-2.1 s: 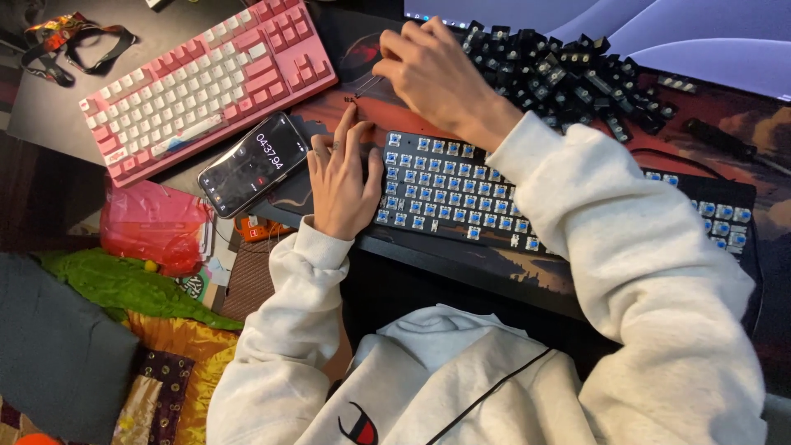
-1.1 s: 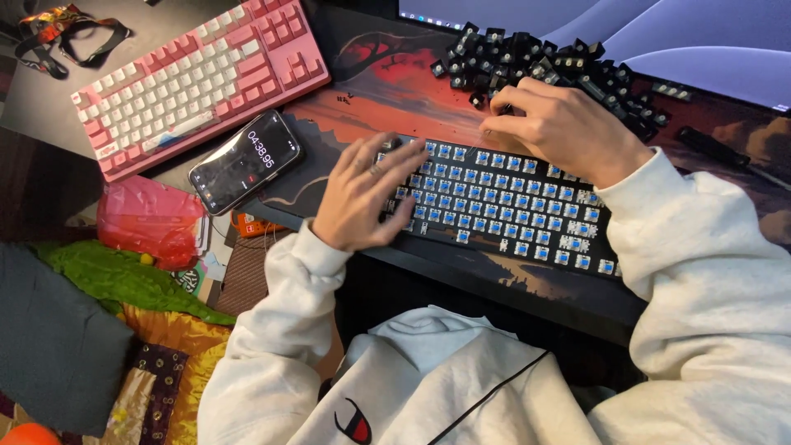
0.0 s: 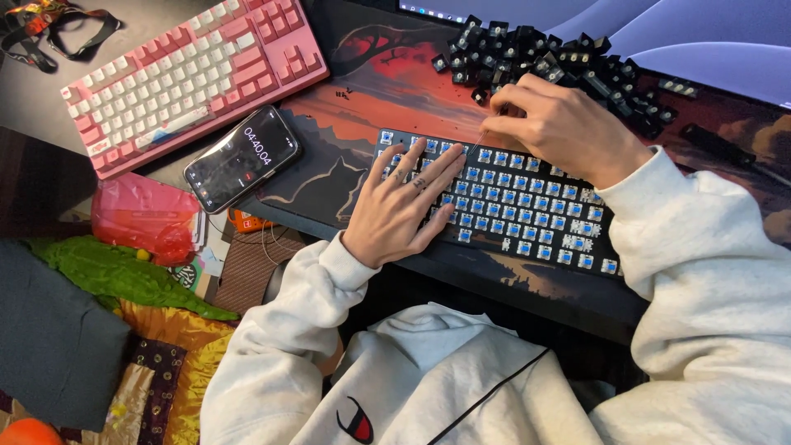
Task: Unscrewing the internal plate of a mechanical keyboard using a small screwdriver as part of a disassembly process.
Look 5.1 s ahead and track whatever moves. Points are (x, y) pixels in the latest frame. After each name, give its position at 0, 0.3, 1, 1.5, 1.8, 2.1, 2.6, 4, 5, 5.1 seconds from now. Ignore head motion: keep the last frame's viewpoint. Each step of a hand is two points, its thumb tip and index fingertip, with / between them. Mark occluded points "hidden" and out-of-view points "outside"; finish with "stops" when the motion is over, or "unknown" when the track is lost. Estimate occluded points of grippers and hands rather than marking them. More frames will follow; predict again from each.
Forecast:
metal tweezers: (483, 133) (480, 114) (354, 83) (376, 65) (443, 61) (494, 82) (555, 101) (561, 149) (580, 142) (580, 139)
left hand: (454, 207)/(464, 159) (453, 203)/(460, 160) (397, 176)/(394, 154) (356, 154)/(312, 118) (360, 150)/(323, 115) (360, 143)/(337, 106) (360, 138)/(343, 100) (515, 259)/(521, 188) (503, 267)/(525, 188) (506, 269)/(528, 187)
right hand: (491, 142)/(493, 123) (485, 119)/(480, 107) (365, 62)/(368, 73) (384, 57)/(387, 54) (443, 54)/(436, 48) (517, 74)/(507, 67) (579, 99)/(569, 90) (586, 150)/(569, 145) (588, 149)/(574, 137) (585, 152)/(568, 137)

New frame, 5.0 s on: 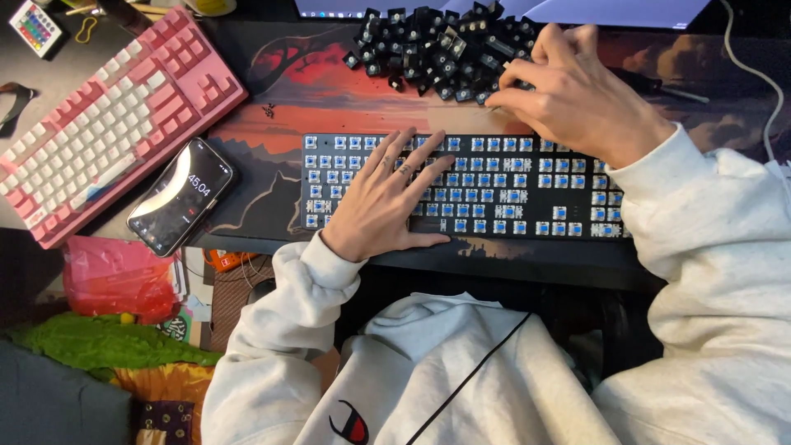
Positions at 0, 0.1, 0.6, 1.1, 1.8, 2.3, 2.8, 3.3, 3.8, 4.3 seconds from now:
metal tweezers: (497, 104) (496, 102) (486, 109) (485, 112) (486, 110) (485, 108) (483, 110) stops
left hand: (455, 240)/(453, 159) (457, 241)/(455, 157) (459, 238)/(456, 157) (461, 239)/(455, 158) (464, 240)/(456, 158) (463, 239)/(457, 158) (463, 239)/(456, 159) (464, 240)/(456, 159) (482, 237)/(463, 152) (491, 231)/(464, 151)
right hand: (506, 109)/(490, 100) (505, 112)/(485, 102) (491, 127)/(480, 117) (495, 122)/(480, 118) (492, 124)/(484, 117) (490, 126)/(480, 111) (488, 122)/(478, 114) (489, 118)/(484, 114) (494, 109)/(484, 115) (499, 109)/(481, 121)

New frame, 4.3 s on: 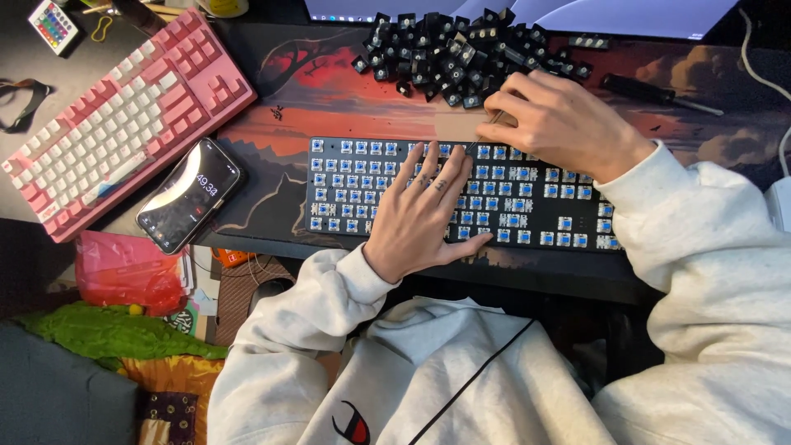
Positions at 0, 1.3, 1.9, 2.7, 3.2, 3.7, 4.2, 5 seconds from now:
metal tweezers: (492, 122) (487, 125) (483, 132) stops
right hand: (507, 116)/(488, 127) (500, 129)/(492, 129) (495, 132)/(494, 129) (502, 127)/(493, 126) (501, 128)/(486, 131) (506, 125)/(491, 129) stops

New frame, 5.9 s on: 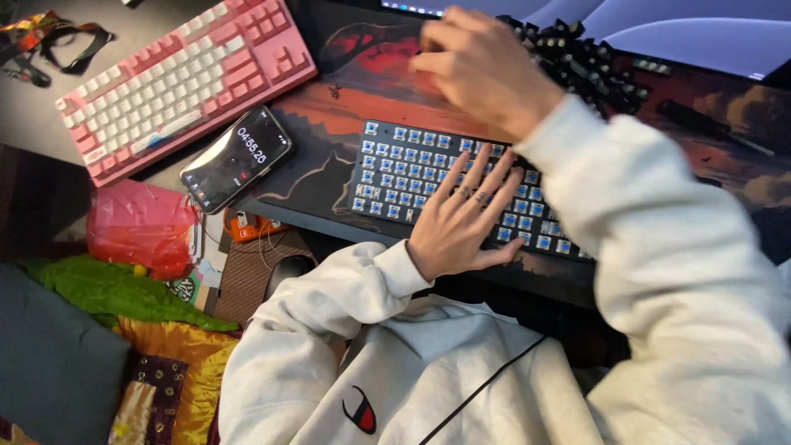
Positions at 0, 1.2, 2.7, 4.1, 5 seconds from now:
metal tweezers: (417, 70) (557, 103) (593, 148) (597, 143) (599, 104)
left hand: (527, 239)/(521, 171) (528, 236)/(534, 176) (566, 241)/(594, 185) (559, 237)/(594, 186) (551, 242)/(570, 199)
right hand: (427, 65)/(418, 68) (569, 112)/(553, 94) (636, 151)/(603, 146) (618, 156)/(602, 151) (606, 100)/(596, 96)

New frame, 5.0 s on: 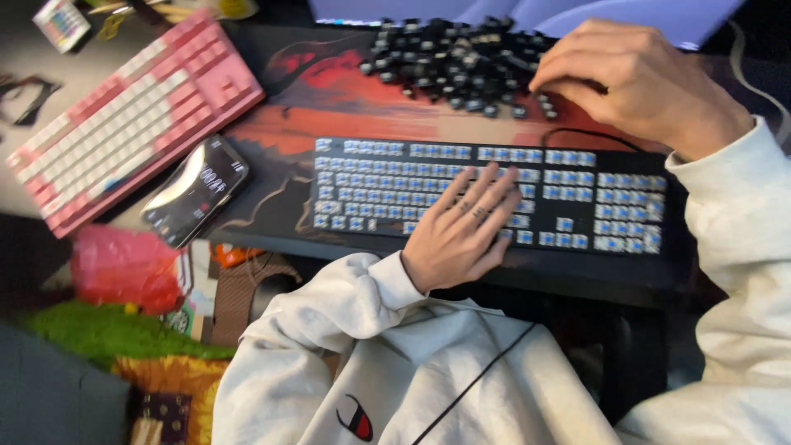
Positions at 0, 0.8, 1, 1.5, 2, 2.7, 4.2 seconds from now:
metal tweezers: (539, 94) (291, 100) (292, 91) (503, 90) (563, 101) stops
white wired computer mouse: outside outside outside outside outside (767, 222) (762, 227)
left hand: (508, 235)/(520, 191) (425, 229)/(427, 223) (411, 222)/(414, 217) (354, 169)/(348, 143) (339, 152)/(329, 123) (328, 156)/(316, 125) (330, 163)/(324, 135)
right hand: (538, 91)/(528, 88) (297, 82)/(298, 86) (302, 82)/(296, 82) (507, 100)/(500, 91) (706, 159)/(698, 157) (745, 229)/(789, 185) (786, 223)/(781, 251)

